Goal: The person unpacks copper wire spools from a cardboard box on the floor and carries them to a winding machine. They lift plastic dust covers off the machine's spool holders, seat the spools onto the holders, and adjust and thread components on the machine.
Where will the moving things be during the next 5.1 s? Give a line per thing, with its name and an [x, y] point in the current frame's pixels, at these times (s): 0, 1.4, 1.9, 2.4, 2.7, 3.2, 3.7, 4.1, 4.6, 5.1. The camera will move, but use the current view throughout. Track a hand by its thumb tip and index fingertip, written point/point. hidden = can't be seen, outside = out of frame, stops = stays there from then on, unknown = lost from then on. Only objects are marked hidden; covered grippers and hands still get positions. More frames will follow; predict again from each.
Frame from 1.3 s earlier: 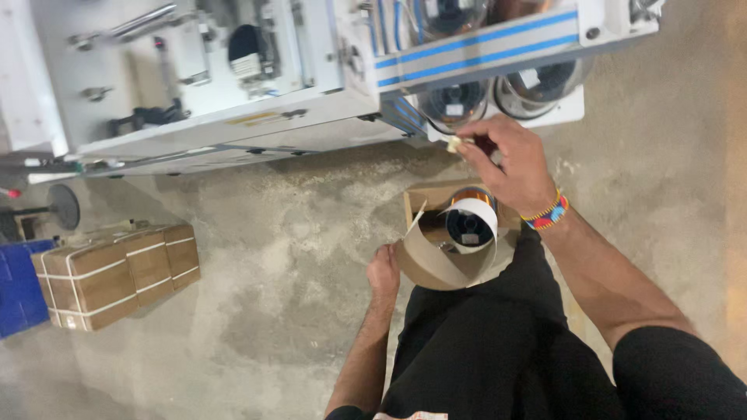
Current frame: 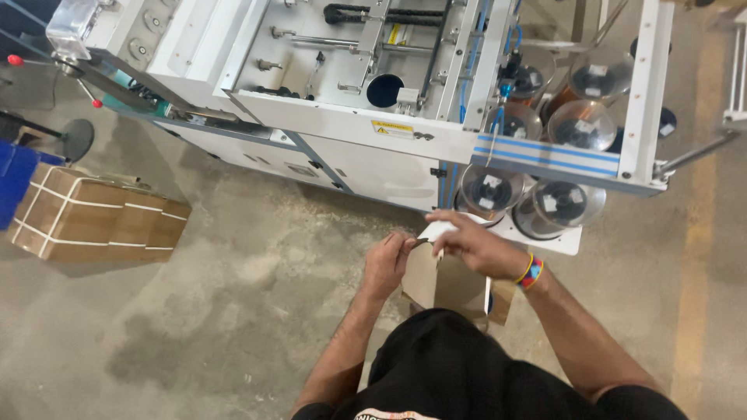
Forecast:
white and brown paper wrapper: [444, 262] [474, 394] [473, 362] [476, 363] [462, 345] [378, 281] [369, 290] [385, 365] [418, 365] [407, 401]
small crumpled tape scrap: hidden hidden [497, 406] [516, 384] [485, 361] [476, 298] [510, 302] hidden hidden hidden
clear sliding machine cover with black handle: hidden outside outside [305, 74] [305, 74] [305, 74] [305, 74] hidden hidden hidden
left hand: [413, 242]/[413, 241] outside [411, 2]/outside [420, 163]/[420, 142] [445, 339]/[464, 310] [345, 281]/[351, 262] [335, 289]/[334, 277] [354, 389]/[350, 374] [390, 386]/[381, 371] [402, 419]/[420, 415]
right hand: [448, 255]/[440, 254] outside [499, 410]/[503, 409] [522, 391]/[522, 382] [493, 365]/[489, 358] [482, 301]/[484, 294] [511, 297]/[509, 297] [534, 247]/[539, 239] [503, 363]/[506, 356] outside/[426, 383]

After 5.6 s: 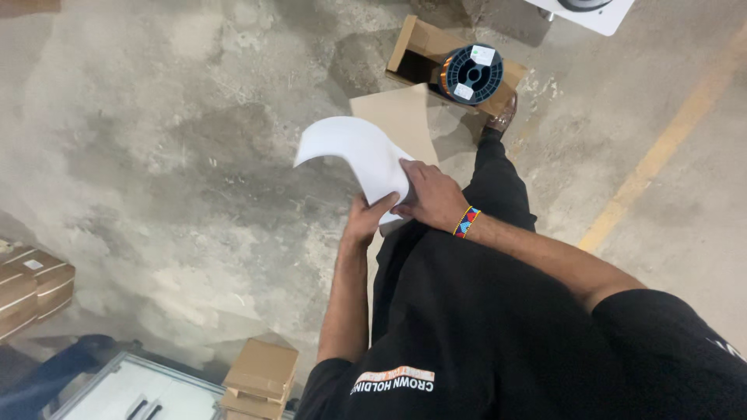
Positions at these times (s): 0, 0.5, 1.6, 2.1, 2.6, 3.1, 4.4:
white and brown paper wrapper: [368, 157] [467, 146] [456, 22] [407, 67] [418, 69] [391, 64] [414, 58]
left hand: [390, 194]/[396, 190] [475, 138]/[472, 135] [403, 56]/[396, 48] [380, 44]/[378, 49] [409, 63]/[401, 50] [397, 75]/[383, 47] [490, 127]/[484, 134]
right hand: [395, 214]/[404, 160] [482, 160]/[467, 135] [434, 10]/[432, 11] [423, 49]/[419, 45] [418, 53]/[413, 52] [399, 68]/[399, 64] [661, 122]/[661, 122]

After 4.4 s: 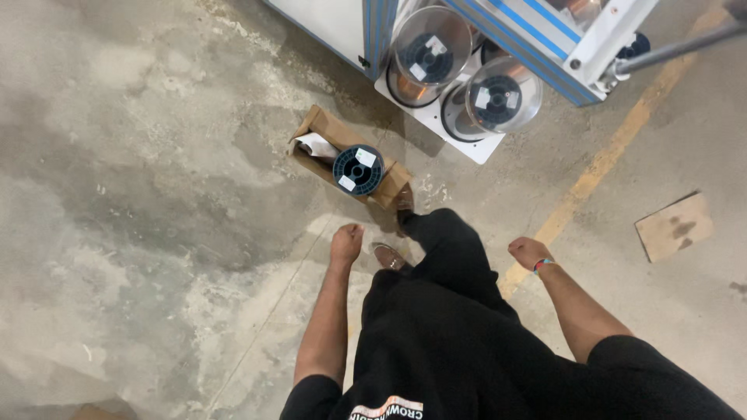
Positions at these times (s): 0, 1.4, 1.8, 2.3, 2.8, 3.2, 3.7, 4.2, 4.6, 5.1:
clear round plastic lid: [503, 96] [503, 96] [503, 96] [503, 96] [503, 96] [511, 86] [506, 92] [513, 91] [514, 90] [531, 89]
left hand: [365, 221]/[362, 225] [515, 102]/[522, 109] [481, 118]/[484, 117] [498, 120]/[484, 119] [490, 94]/[479, 70] [493, 100]/[484, 82] [485, 103]/[471, 68] [462, 76]/[480, 65] [458, 77]/[475, 69] [466, 73]/[466, 66]
right hand: [502, 245]/[504, 245] [489, 132]/[494, 115] [523, 149]/[520, 144] [516, 131]/[518, 125] [512, 113]/[531, 92] [507, 96]/[550, 76] [472, 56]/[487, 49] [482, 40]/[495, 42] [488, 47]/[501, 43] [532, 37]/[534, 41]

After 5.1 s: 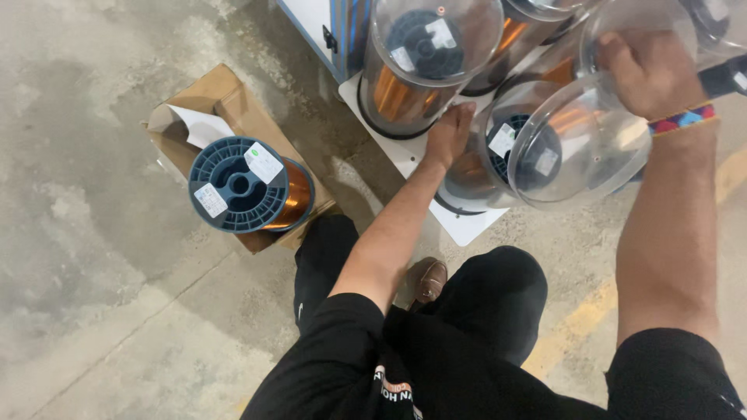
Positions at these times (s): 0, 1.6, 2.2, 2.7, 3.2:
clear round plastic lid: [580, 140] [428, 278] [521, 260] [543, 352] [532, 376]
nearly empty copper wire spool: [510, 157] hidden [521, 368] stops
left hand: [476, 97]/[478, 94] [406, 297]/[417, 258] [472, 227]/[475, 196] [495, 332]/[501, 314] [391, 280]/[398, 268]

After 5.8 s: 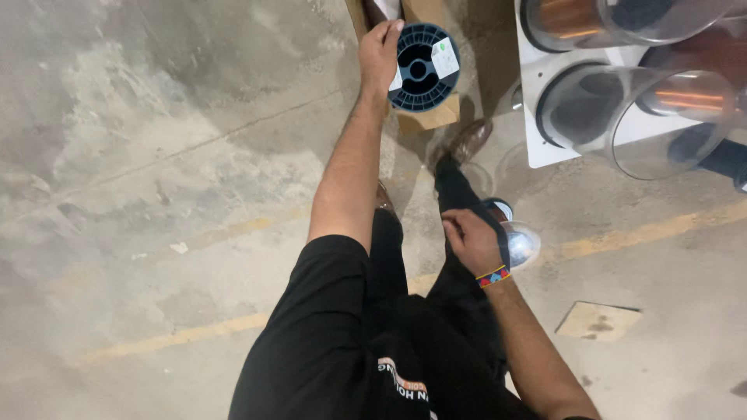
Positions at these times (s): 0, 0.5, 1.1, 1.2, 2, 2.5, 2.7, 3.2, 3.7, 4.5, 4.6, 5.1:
full copper wire spool: [420, 68] [416, 58] [412, 57] [413, 58] [405, 53] [408, 54] [405, 44] [405, 39] [401, 36] [391, 39] [390, 38] [398, 57]
left hand: [403, 13]/[402, 10] [377, 22]/[379, 16] outside/[403, 15] outside/[412, 13] [413, 75]/[413, 66] [405, 73]/[404, 67] [384, 52]/[383, 48] [424, 28]/[429, 26] [387, 67]/[387, 68] [359, 32]/[359, 37] [358, 29]/[360, 32] [400, 60]/[398, 55]
right hand: [445, 222]/[446, 214] [488, 155]/[489, 148] [472, 113]/[474, 111] [459, 110]/[461, 108] outside outside outside outside outside outside [377, 11]/[377, 8] [382, 31]/[386, 32]

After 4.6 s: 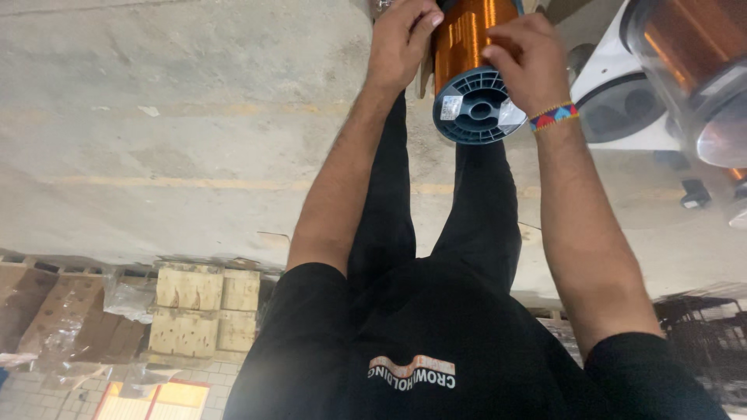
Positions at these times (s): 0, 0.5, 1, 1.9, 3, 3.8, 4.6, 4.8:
full copper wire spool: [476, 64] [475, 61] [483, 65] [483, 65] [509, 86] [636, 259] [682, 219] [679, 201]
left hand: [440, 9]/[440, 8] [474, 59]/[474, 46] [427, 112]/[441, 125] [344, 224]/[341, 228] [206, 245]/[206, 269] [319, 178]/[294, 179] [378, 215]/[356, 215] [402, 229]/[379, 226]
right hand: [477, 30]/[477, 16] [470, 43]/[475, 45] [465, 149]/[465, 146] [475, 140]/[480, 119] [483, 124]/[486, 120] [620, 269]/[612, 261] [700, 231]/[707, 222] [690, 205]/[683, 200]

